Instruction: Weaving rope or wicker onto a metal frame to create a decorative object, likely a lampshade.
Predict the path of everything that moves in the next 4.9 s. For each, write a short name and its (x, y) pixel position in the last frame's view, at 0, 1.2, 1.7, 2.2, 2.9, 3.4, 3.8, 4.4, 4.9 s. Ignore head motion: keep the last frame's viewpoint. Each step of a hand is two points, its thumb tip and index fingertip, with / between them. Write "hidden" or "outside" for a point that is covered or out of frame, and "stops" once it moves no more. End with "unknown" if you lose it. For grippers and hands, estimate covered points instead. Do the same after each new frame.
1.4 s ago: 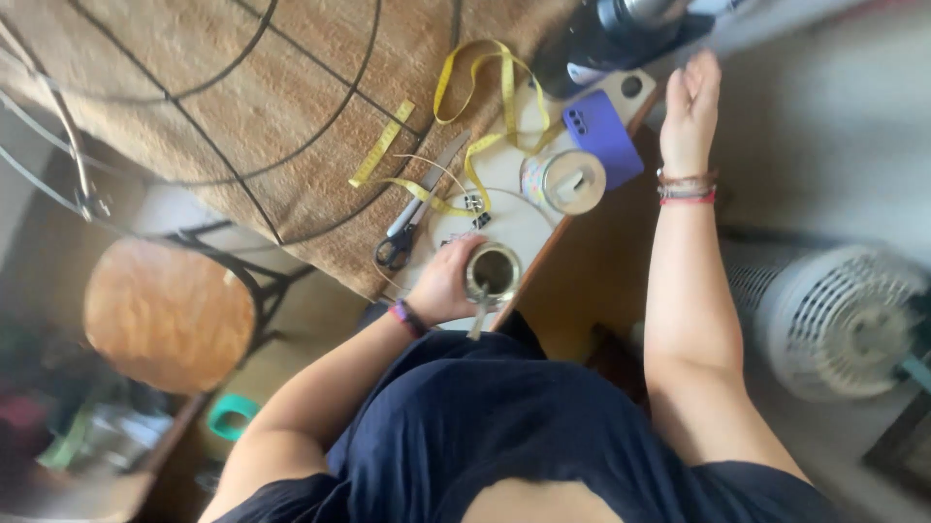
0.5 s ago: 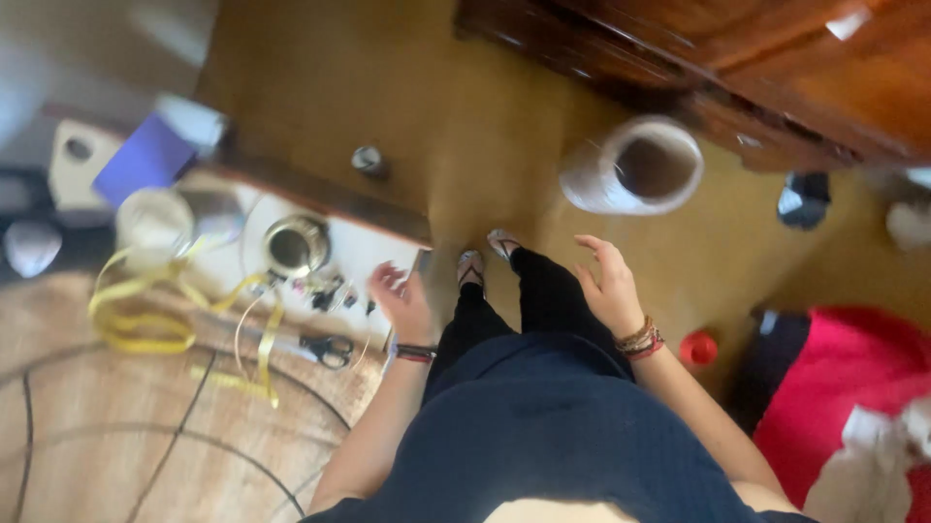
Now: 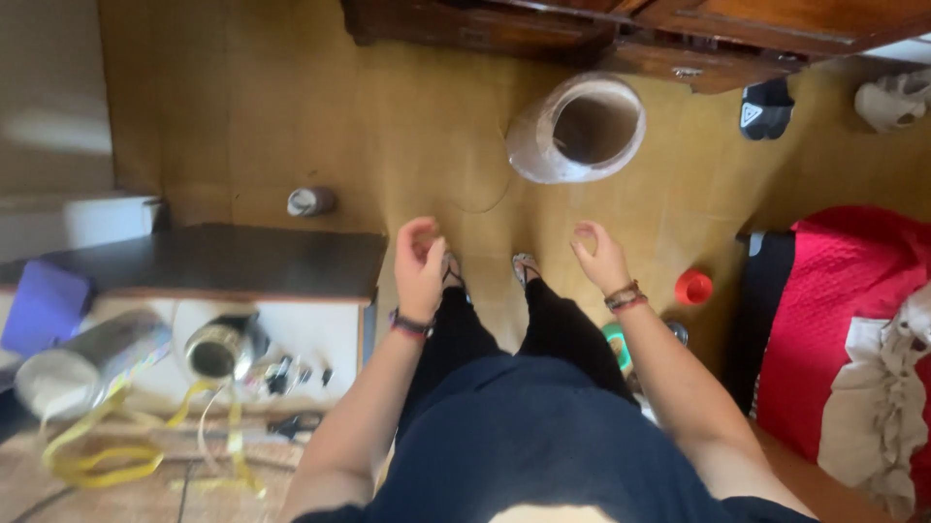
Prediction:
thin wicker strip: hidden (535, 139) (580, 344) (526, 373) (504, 379) (534, 389) (591, 414) stops
left hand: (438, 240)/(428, 223) (549, 216)/(539, 206) (549, 386)/(548, 381) (471, 405)/(468, 393) (463, 414)/(457, 411) (494, 408)/(494, 396) (600, 412)/(574, 383) (566, 406)/(558, 388) (569, 418)/(559, 394)
right hand: (572, 240)/(577, 221) (564, 125)/(563, 123) (630, 302)/(632, 300) (655, 359)/(650, 356) (673, 317)/(676, 308) (645, 363)/(642, 355) (611, 428)/(616, 414) (636, 419)/(640, 415) (616, 422)/(621, 407)

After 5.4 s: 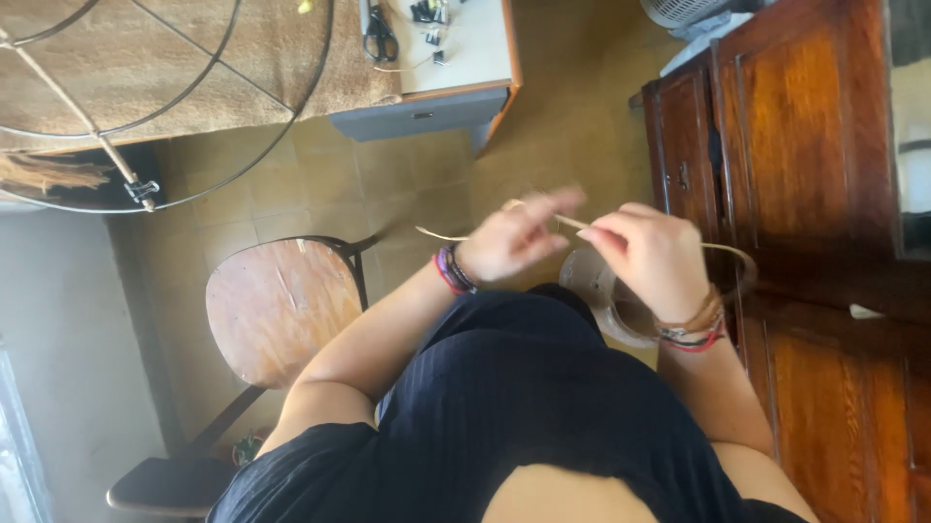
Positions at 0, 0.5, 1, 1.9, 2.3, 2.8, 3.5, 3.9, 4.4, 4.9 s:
thin wicker strip: (570, 222) (481, 161) (368, 64) (451, 67) (569, 168) (415, 148) (141, 29) outside outside outside
black-handled scissors: (377, 29) (377, 29) (383, 22) (507, 122) (570, 188) (484, 107) outside outside outside outside
metal wire lampshade frame: (145, 87) (145, 87) (145, 87) (145, 87) (145, 87) (145, 87) (145, 87) (145, 87) outside outside
left hand: (555, 233)/(562, 196) (469, 173)/(474, 187) (344, 115)/(352, 78) (430, 96)/(427, 73) (558, 172)/(555, 151) (442, 116)/(445, 113) (99, 9)/outside outside outside outside
right hand: (591, 228)/(599, 234) (497, 150)/(494, 150) (386, 47)/(390, 12) (514, 172)/(515, 158) (539, 224)/(553, 206) (479, 151)/(492, 124) (362, 45)/outside (332, 32)/(358, 15) outside outside

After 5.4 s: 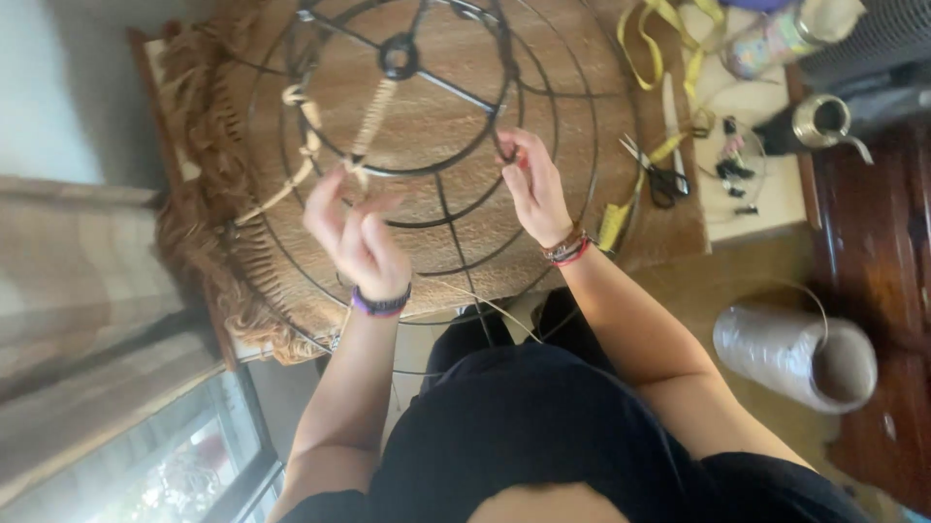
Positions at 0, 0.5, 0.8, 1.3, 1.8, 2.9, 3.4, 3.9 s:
thin wicker strip: (465, 293) (608, 252) (660, 245) (740, 239) (757, 234) (760, 208) (662, 222) (576, 302)
black-handled scissors: (655, 171) (653, 169) (645, 164) (660, 166) (675, 158) stops
metal wire lampshade frame: (415, 153) (406, 179) stops
small black binder clip: hidden (761, 197) (761, 197) (761, 197) hidden (756, 177) (580, 187) (567, 182)
left hand: (377, 224)/(396, 208) (586, 253)/(596, 264) (654, 224)/(666, 236) (734, 221)/(744, 230) (752, 208)/(770, 204) (765, 206)/(779, 210) (653, 234)/(658, 210) (569, 309)/(584, 282)
right hand: (512, 163)/(507, 153) (646, 202)/(664, 178) (647, 184)/(653, 143) (665, 177)/(664, 164) (735, 173)/(740, 154) (748, 168)/(756, 169) (593, 192)/(589, 185) (610, 187)/(601, 186)

